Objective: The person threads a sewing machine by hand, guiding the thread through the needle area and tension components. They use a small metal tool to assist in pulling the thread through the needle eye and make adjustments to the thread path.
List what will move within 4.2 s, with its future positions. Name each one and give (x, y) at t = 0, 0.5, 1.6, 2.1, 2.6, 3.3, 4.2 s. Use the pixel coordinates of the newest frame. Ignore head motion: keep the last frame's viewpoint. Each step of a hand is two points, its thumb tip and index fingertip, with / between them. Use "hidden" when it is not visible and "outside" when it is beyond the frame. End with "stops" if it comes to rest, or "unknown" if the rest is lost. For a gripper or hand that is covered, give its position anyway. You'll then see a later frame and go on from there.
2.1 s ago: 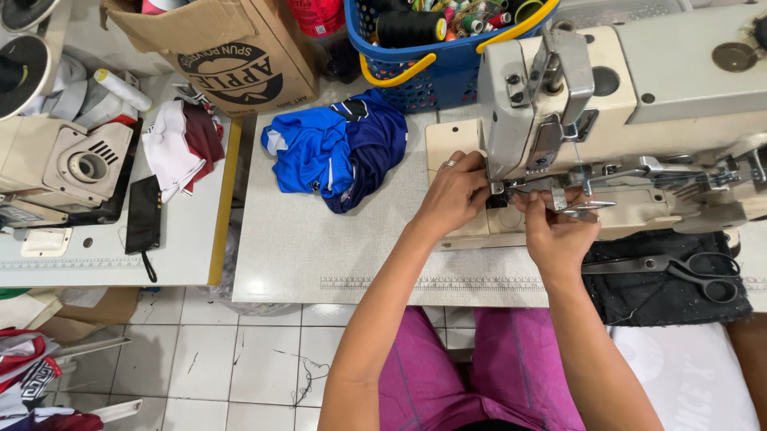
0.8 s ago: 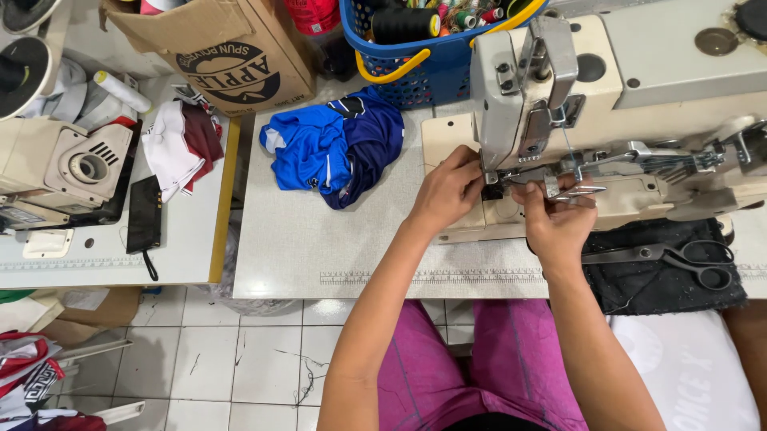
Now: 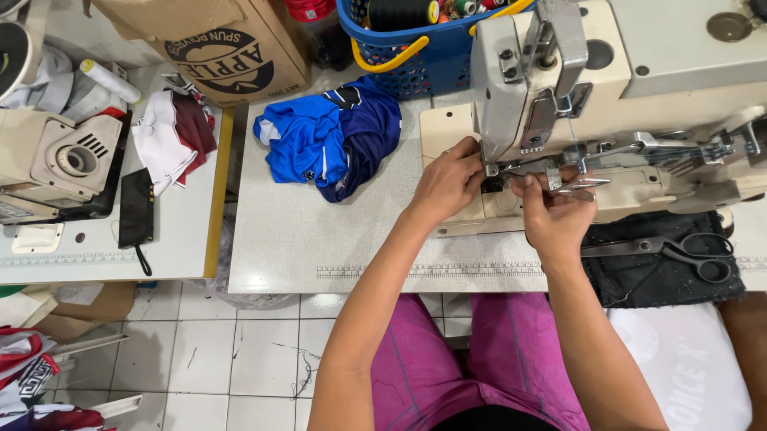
metal tweezers: (545, 186) (545, 188) (553, 195) (558, 200) (575, 198) (565, 199) (556, 198)
left hand: (484, 173)/(481, 178) (483, 169)/(478, 174) (434, 144)/(437, 137) (441, 146)/(440, 144) (498, 188)/(486, 165) (486, 212)/(484, 204) (485, 218)/(483, 211)
right hand: (526, 177)/(548, 178) (524, 178)/(549, 179) (519, 190)/(547, 183) (524, 196)/(554, 185) (548, 189)/(570, 179) (538, 185)/(559, 183) (532, 183)/(554, 186)

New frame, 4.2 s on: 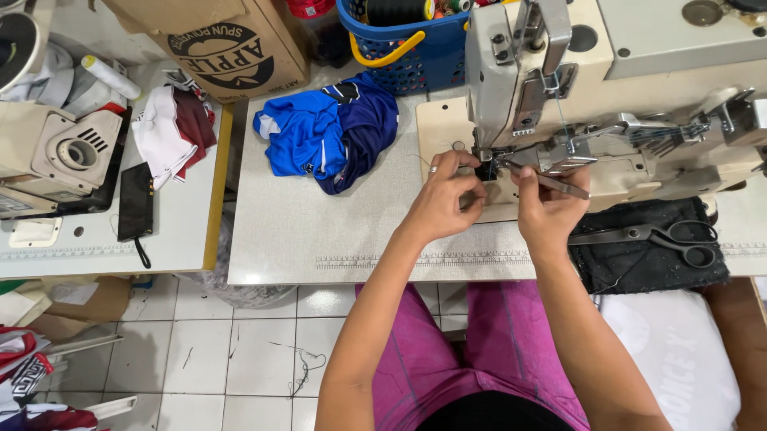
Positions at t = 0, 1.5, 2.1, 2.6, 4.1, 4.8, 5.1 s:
metal tweezers: (549, 181) (551, 224) (612, 230) (628, 241) (564, 211) (544, 190) (542, 190)
thin blue sewing thread: hidden hidden (546, 220) (531, 226) (534, 183) (538, 166) (537, 167)
left hand: (481, 204)/(479, 196) (435, 182)/(433, 170) (509, 228)/(510, 218) (500, 234)/(502, 228) (393, 222)/(403, 223) (384, 226)/(392, 229) (384, 226)/(391, 229)
right hand: (526, 167)/(546, 170) (532, 218)/(538, 214) (575, 221)/(598, 220) (586, 231)/(598, 231) (535, 198)/(552, 202) (522, 174)/(537, 179) (521, 174)/(534, 177)

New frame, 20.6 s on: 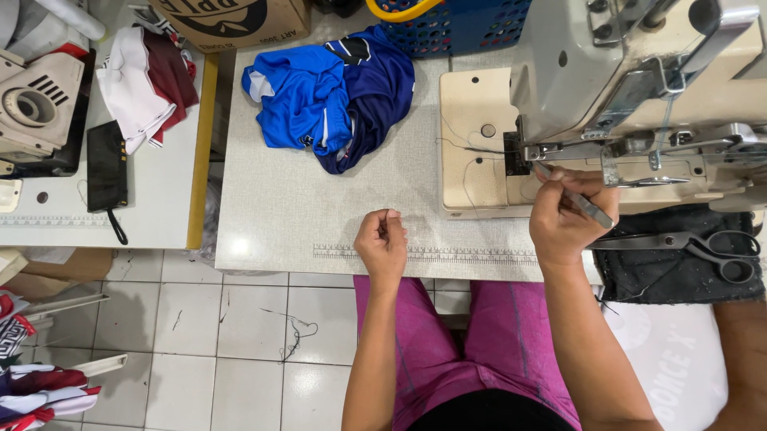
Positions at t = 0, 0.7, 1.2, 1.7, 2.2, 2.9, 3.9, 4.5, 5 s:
right hand: (557, 172)/(566, 192) (558, 172)/(564, 192) (553, 170)/(560, 191) (554, 165)/(565, 183) (561, 165)/(578, 175) stops

